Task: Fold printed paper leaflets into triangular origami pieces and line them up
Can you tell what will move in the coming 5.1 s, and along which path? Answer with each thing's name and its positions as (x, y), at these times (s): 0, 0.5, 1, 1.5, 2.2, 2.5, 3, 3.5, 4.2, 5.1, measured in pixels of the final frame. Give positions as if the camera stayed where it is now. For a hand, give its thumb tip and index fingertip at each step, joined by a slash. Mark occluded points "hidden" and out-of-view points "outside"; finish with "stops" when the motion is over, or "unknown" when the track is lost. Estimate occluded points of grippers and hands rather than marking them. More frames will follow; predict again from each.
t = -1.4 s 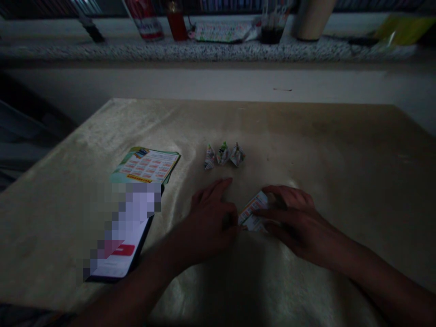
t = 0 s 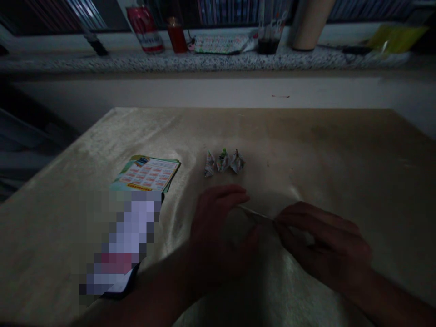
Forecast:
printed paper leaflet folded to a triangular point: (255, 214) (263, 224) (261, 212) (267, 220) (274, 230) (267, 229) (266, 217) (259, 202) (263, 212) (266, 201)
left hand: (254, 224)/(252, 201) (261, 224)/(257, 229) (217, 194)/(217, 201) (255, 223)/(261, 224) (260, 253)/(278, 251) (249, 241)/(262, 242) (252, 225)/(259, 226) (264, 237)/(274, 227) (255, 214)/(257, 217) (226, 197)/(226, 205)
right hand: (279, 224)/(276, 227) (272, 235)/(272, 242) (284, 235)/(285, 243) (280, 223)/(277, 223) (282, 224)/(284, 229) (300, 203)/(297, 206) (275, 223)/(273, 220) (273, 233)/(262, 217) (277, 218)/(270, 213) (288, 215)/(282, 213)

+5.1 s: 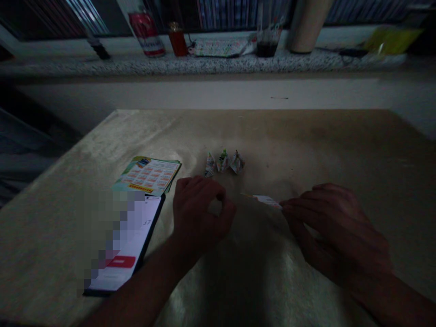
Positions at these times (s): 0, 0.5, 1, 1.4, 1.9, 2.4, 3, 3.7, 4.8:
printed paper leaflet folded to a triangular point: (265, 201) (266, 214) (273, 216) (261, 220) (262, 219) (260, 227) (260, 225) (259, 225) (257, 226)
left hand: (226, 196)/(226, 205) (260, 218)/(265, 220) (251, 226)/(265, 229) (253, 206)/(256, 206) (253, 211)/(252, 194) (249, 226)/(259, 220) (255, 242)/(261, 230) (251, 226)/(249, 229) (243, 232)/(237, 235)
right hand: (287, 214)/(281, 212) (275, 216)/(272, 217) (287, 201)/(288, 204) (279, 212)/(274, 210) (276, 216)/(270, 216) (274, 232)/(263, 227) (271, 237)/(257, 228) (266, 223)/(269, 226) (269, 223)/(272, 218)

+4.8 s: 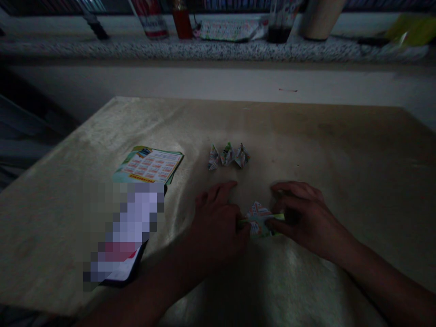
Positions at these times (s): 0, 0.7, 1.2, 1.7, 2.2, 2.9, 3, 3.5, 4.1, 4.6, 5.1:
printed paper leaflet folded to a triangular point: (260, 221) (262, 220) (264, 219) (273, 216) (272, 214) (268, 208) (268, 206) (280, 204) (290, 209) (291, 213) (287, 214)
left hand: (246, 226)/(239, 229) (235, 226)/(239, 213) (256, 227)/(256, 223) (264, 227)/(266, 211) (266, 227)/(254, 215) (267, 221)/(258, 194) (265, 219)/(257, 192) (258, 216)/(255, 194) (262, 214)/(266, 212) (262, 215)/(263, 215) (263, 215)/(259, 225)
right hand: (272, 219)/(275, 214) (288, 217)/(277, 206) (273, 220)/(270, 217) (270, 225)/(283, 217) (270, 224)/(278, 211) (279, 217)/(273, 200) (280, 216)/(275, 206) (290, 212)/(289, 205) (276, 218)/(274, 219) (277, 216)/(276, 219) (275, 221)/(274, 222)

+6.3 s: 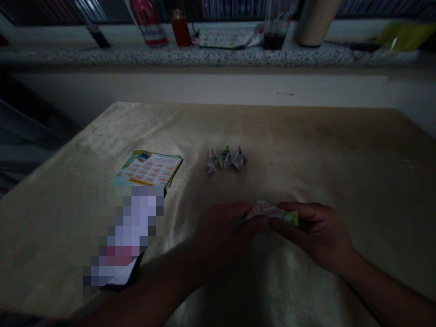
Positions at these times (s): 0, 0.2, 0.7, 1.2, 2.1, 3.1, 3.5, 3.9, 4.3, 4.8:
printed paper leaflet folded to a triangular point: (266, 213) (260, 210) (260, 222) (262, 232) (266, 215) (266, 206) (266, 204) (265, 200) (263, 201) (263, 208)
left hand: (265, 221)/(261, 227) (262, 213)/(263, 215) (264, 220)/(268, 223) (271, 233)/(265, 244) (251, 205)/(244, 173) (248, 213)/(254, 209) (250, 216)/(256, 207) (248, 213)/(252, 203) (244, 208)/(249, 205) (246, 209)/(247, 204)
right hand: (269, 224)/(271, 227) (284, 215)/(287, 207) (277, 223)/(273, 222) (276, 237)/(291, 256) (284, 216)/(302, 244) (286, 212)/(280, 206) (282, 218)/(278, 208) (285, 216)/(276, 206) (285, 214)/(276, 211) (282, 211)/(282, 217)

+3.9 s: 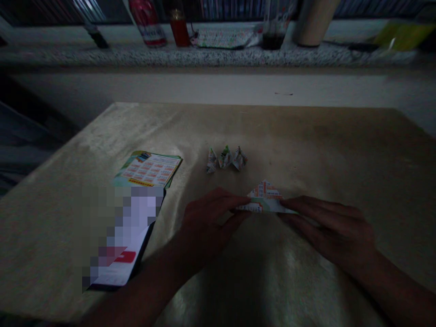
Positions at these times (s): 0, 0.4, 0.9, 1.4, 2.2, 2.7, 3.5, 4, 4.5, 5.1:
printed paper leaflet folded to a triangular point: (264, 200) (263, 201) (263, 207) (263, 213) (257, 217) (261, 235) (268, 230) (257, 236) (259, 212) (256, 211)
left hand: (247, 213)/(252, 203) (244, 208)/(249, 205) (246, 209)/(247, 203) (243, 205)/(248, 199) (241, 215)/(245, 207) (251, 223)/(254, 225) (269, 230)/(265, 231) (265, 231)/(263, 238) (250, 223)/(247, 212) (242, 221)/(240, 220)
right hand: (285, 215)/(276, 205) (285, 214)/(275, 211) (282, 211)/(281, 217) (282, 214)/(280, 227) (275, 225)/(273, 235) (263, 242)/(268, 253) (264, 240)/(271, 242) (270, 224)/(267, 212) (276, 215)/(273, 214) (267, 220)/(274, 221)

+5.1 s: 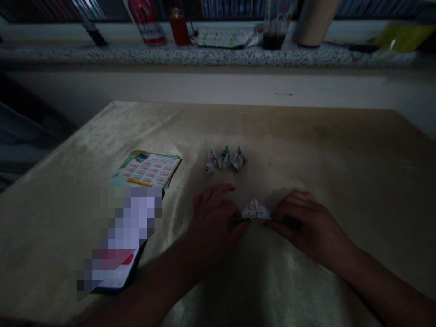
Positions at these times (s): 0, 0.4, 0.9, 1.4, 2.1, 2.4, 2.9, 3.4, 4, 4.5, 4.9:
printed paper leaflet folded to a triangular point: (255, 212) (255, 210) (255, 211) (255, 210) (255, 208) (255, 211) (257, 212) (256, 212) (263, 201) (267, 198) (267, 196)
left hand: (242, 222)/(239, 221) (243, 220)/(239, 220) (244, 216)/(239, 219) (257, 216)/(240, 216) (252, 218)/(239, 218) (241, 219)/(235, 222) (234, 220)/(231, 218) (235, 221)/(243, 217) (248, 209)/(241, 206) (242, 208)/(229, 213) (242, 206)/(238, 206)
right hand: (267, 221)/(274, 223) (265, 221)/(271, 223) (266, 212)/(273, 214) (265, 212)/(271, 209) (263, 216)/(268, 204) (267, 216)/(271, 203) (276, 216)/(280, 208) (277, 218)/(270, 221) (284, 207)/(294, 205) (291, 206)/(316, 214) (291, 204)/(313, 217)

